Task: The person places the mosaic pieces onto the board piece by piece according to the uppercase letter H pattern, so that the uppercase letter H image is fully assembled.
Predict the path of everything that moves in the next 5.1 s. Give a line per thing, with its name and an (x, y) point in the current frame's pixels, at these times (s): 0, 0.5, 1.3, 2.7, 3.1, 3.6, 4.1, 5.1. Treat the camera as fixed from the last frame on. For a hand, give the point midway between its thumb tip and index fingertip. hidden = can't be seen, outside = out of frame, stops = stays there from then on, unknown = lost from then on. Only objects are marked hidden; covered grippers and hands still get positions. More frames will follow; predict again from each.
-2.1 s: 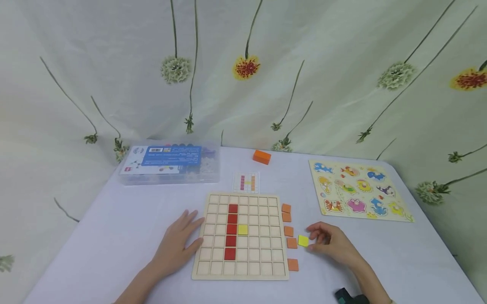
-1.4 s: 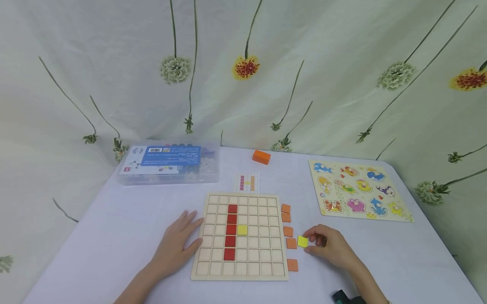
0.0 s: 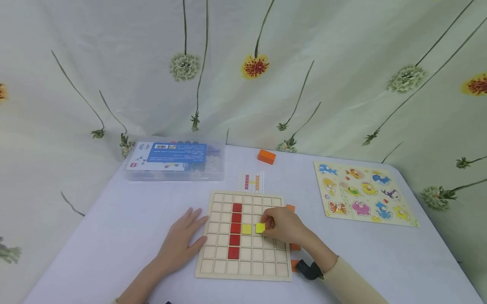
orange square tile: (294, 265) (294, 265) (294, 265) (296, 263) (305, 236) (279, 202) (269, 198) (267, 201)
right hand: (253, 229) (251, 229) (289, 253) (288, 263) (296, 237) (271, 203) (261, 200) (266, 200)

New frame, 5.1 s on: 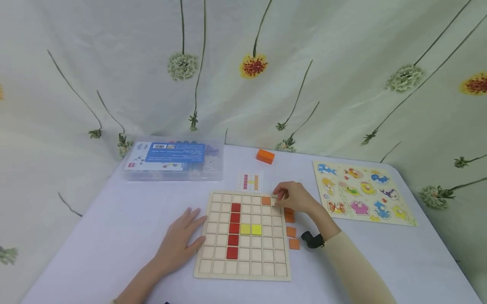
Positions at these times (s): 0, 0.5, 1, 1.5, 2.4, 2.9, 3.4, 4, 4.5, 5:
right hand: (265, 200) (259, 201) (258, 201) (257, 202) (261, 206) (259, 208) (258, 208) (270, 194) (285, 203) (282, 209)

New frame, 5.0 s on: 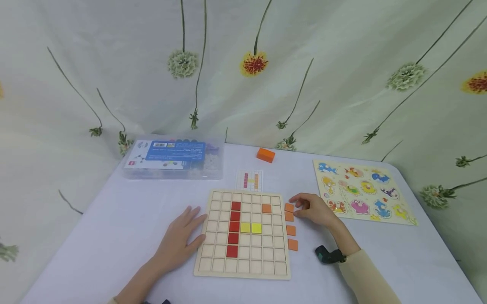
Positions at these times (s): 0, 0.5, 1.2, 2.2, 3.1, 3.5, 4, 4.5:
orange square tile: (289, 207) (289, 206) (288, 204) (273, 215) (267, 218) stops
right hand: (282, 207) (282, 207) (280, 204) (263, 218) (266, 209) (282, 207) (282, 217) (281, 217)

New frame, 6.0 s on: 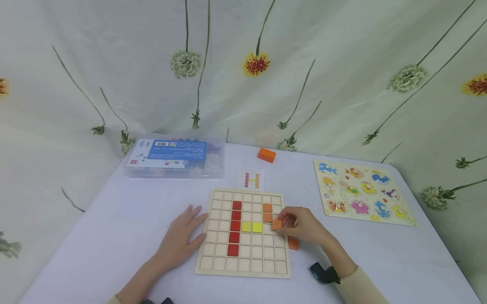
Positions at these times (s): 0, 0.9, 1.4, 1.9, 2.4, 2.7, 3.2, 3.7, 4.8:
orange square tile: (277, 225) (269, 227) stops
orange square tile: (291, 231) (291, 231) (291, 231) (291, 231) (291, 231) (291, 231) (291, 231) (295, 230) (269, 239)
right hand: (268, 227) (261, 228) (285, 221) (285, 229) (285, 230) (285, 231) (283, 233) (285, 232) (260, 242)

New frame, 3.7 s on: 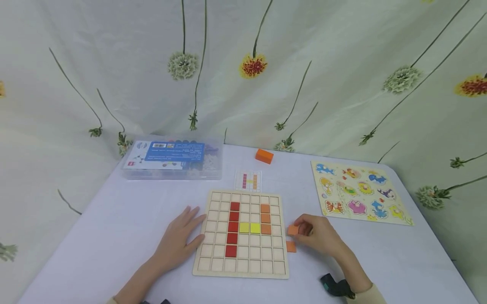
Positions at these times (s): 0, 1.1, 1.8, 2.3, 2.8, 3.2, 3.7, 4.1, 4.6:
orange square tile: (293, 231) (267, 240) stops
orange square tile: (291, 247) (291, 247) (291, 247) (291, 247) (291, 247) (291, 247) (294, 244) (282, 247) (268, 252)
right hand: (283, 233) (257, 242) (270, 233) (287, 238) (284, 243) (282, 246) (286, 245) (274, 249) (261, 254)

